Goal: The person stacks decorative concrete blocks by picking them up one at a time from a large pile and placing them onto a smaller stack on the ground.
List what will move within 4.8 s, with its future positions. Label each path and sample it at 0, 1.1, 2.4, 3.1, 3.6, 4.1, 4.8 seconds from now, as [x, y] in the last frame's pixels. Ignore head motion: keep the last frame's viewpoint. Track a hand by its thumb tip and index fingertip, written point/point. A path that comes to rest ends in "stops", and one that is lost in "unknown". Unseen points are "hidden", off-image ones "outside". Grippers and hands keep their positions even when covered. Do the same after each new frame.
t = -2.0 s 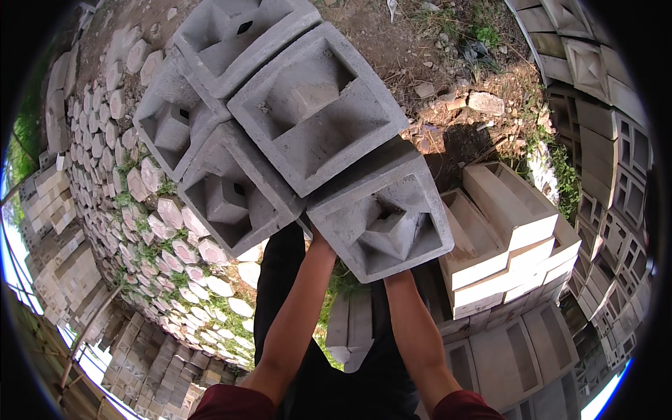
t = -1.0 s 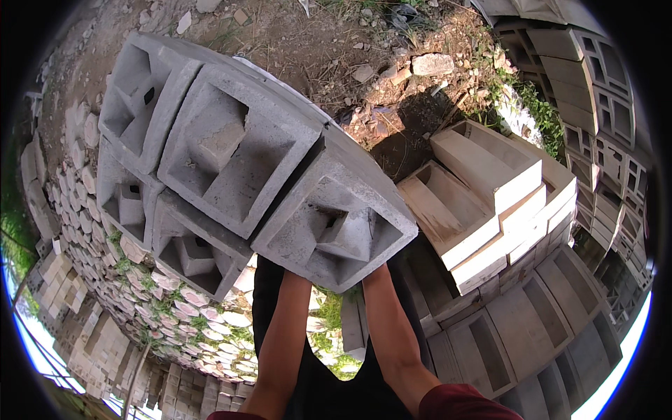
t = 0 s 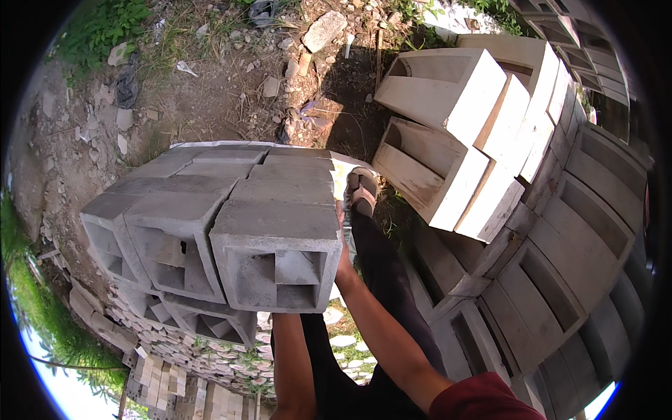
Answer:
left hand: [258, 260]/[267, 244] [231, 329]/[250, 311] outside outside outside outside outside
right hand: [343, 225]/[324, 216] [343, 295]/[339, 268] outside outside outside outside outside

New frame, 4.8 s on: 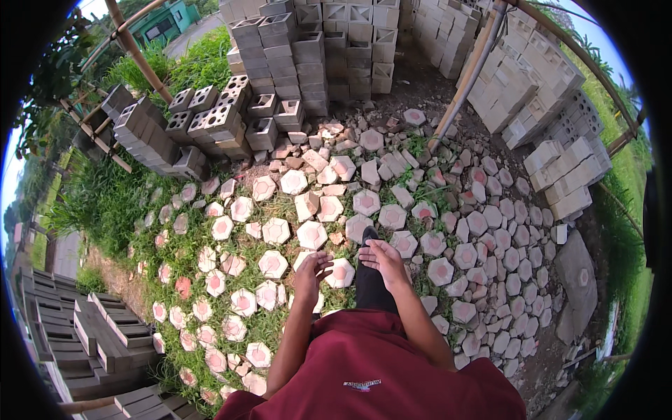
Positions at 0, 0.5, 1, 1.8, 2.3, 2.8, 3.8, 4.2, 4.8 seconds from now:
left hand: [314, 255]/[325, 254] [310, 148]/[317, 149] [322, 104]/[326, 110] [273, 66]/[279, 68] [269, 39]/[268, 45] [264, 27]/[259, 39] [262, 29]/[262, 39] [263, 29]/[263, 41] [257, 38]/[265, 46]
right hand: [373, 244]/[367, 244] [354, 130]/[353, 137] [342, 101]/[341, 107] [296, 58]/[296, 64] [290, 30]/[294, 38] [283, 22]/[298, 29] [286, 22]/[300, 28] [284, 24]/[296, 31] [283, 29]/[294, 36]

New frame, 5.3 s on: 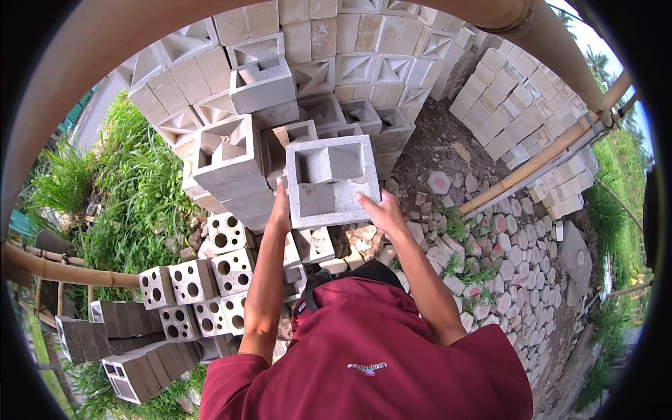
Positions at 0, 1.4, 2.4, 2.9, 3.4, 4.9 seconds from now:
gray square decorative concrete block: [332, 181] [514, 355] [549, 362] [556, 389] [551, 413] outside
left hand: [281, 179]/[305, 182] [515, 315]/[509, 326] [551, 339]/[543, 347] [562, 370]/[554, 376] [557, 401]/[550, 406] outside
right hand: [360, 198]/[363, 191] [507, 386]/[499, 373] [539, 387]/[535, 379] [543, 408]/[542, 400] outside outside

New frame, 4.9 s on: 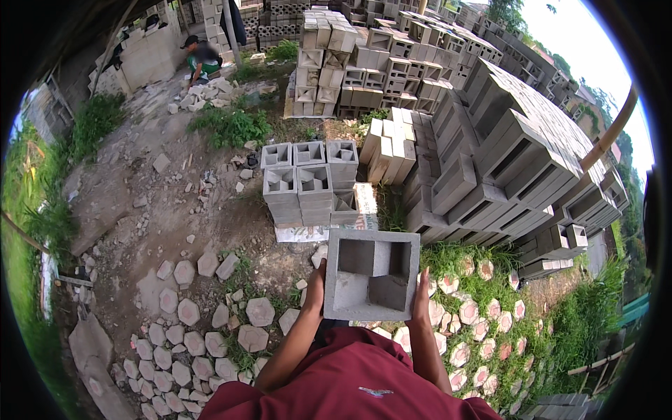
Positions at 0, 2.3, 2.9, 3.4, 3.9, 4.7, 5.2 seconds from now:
gray square decorative concrete block: [371, 275] [362, 204] [349, 200] [345, 201] [346, 202] [343, 189] [343, 189]
left hand: [321, 260]/[339, 266] [337, 217]/[342, 217] [334, 207]/[338, 203] [334, 211]/[336, 207] [330, 211]/[334, 208] [338, 190]/[341, 196] [333, 172]/[331, 177]
right hand: [427, 272]/[403, 269] [374, 202]/[377, 206] [360, 201]/[367, 207] [356, 197]/[363, 206] [363, 190]/[357, 197] [363, 184]/[362, 189] [353, 159]/[352, 167]

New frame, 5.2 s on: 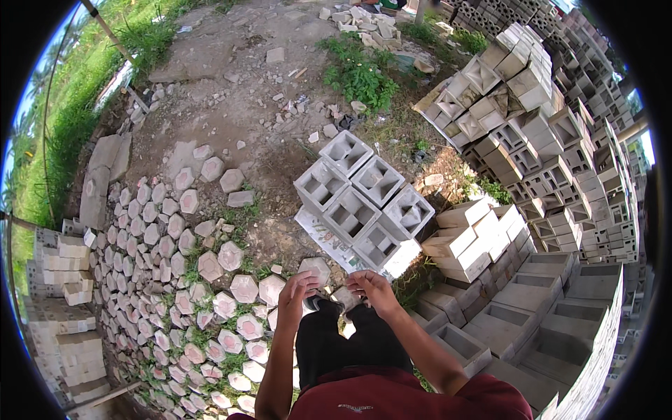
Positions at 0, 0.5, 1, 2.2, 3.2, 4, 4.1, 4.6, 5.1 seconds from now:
left hand: [301, 281]/[308, 273] [183, 341]/[186, 329] [195, 404]/[195, 396] outside outside outside outside outside unknown
right hand: [359, 274]/[351, 278] [224, 295]/[229, 298] [180, 370]/[185, 368] outside outside outside outside outside unknown

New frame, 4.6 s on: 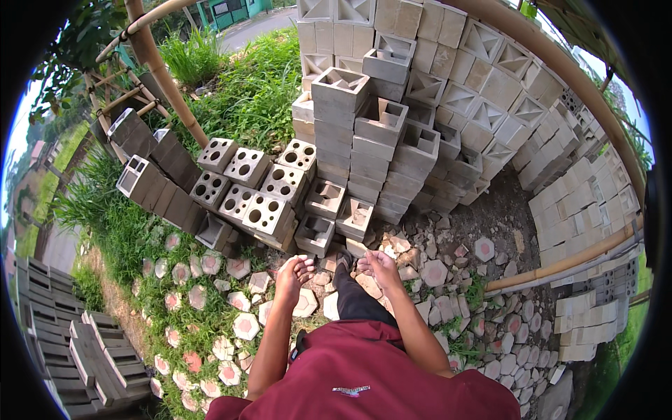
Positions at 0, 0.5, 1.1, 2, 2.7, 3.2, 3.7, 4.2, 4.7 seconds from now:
gray square decorative concrete block: [341, 87] [341, 87] [342, 87] [341, 99] [311, 199] [343, 242] [372, 362] outside outside
left hand: [294, 257]/[304, 256] [301, 120]/[305, 124] [311, 81]/[313, 86] [312, 77]/[316, 85] [281, 176]/[295, 184] [328, 186]/[344, 206] [403, 311]/[401, 327] outside outside
right hand: [368, 251]/[365, 255] [357, 125]/[360, 131] [363, 87]/[376, 95] [377, 96]/[366, 103] [347, 196]/[339, 197] [381, 282]/[376, 266] [373, 417]/[383, 398] outside outside

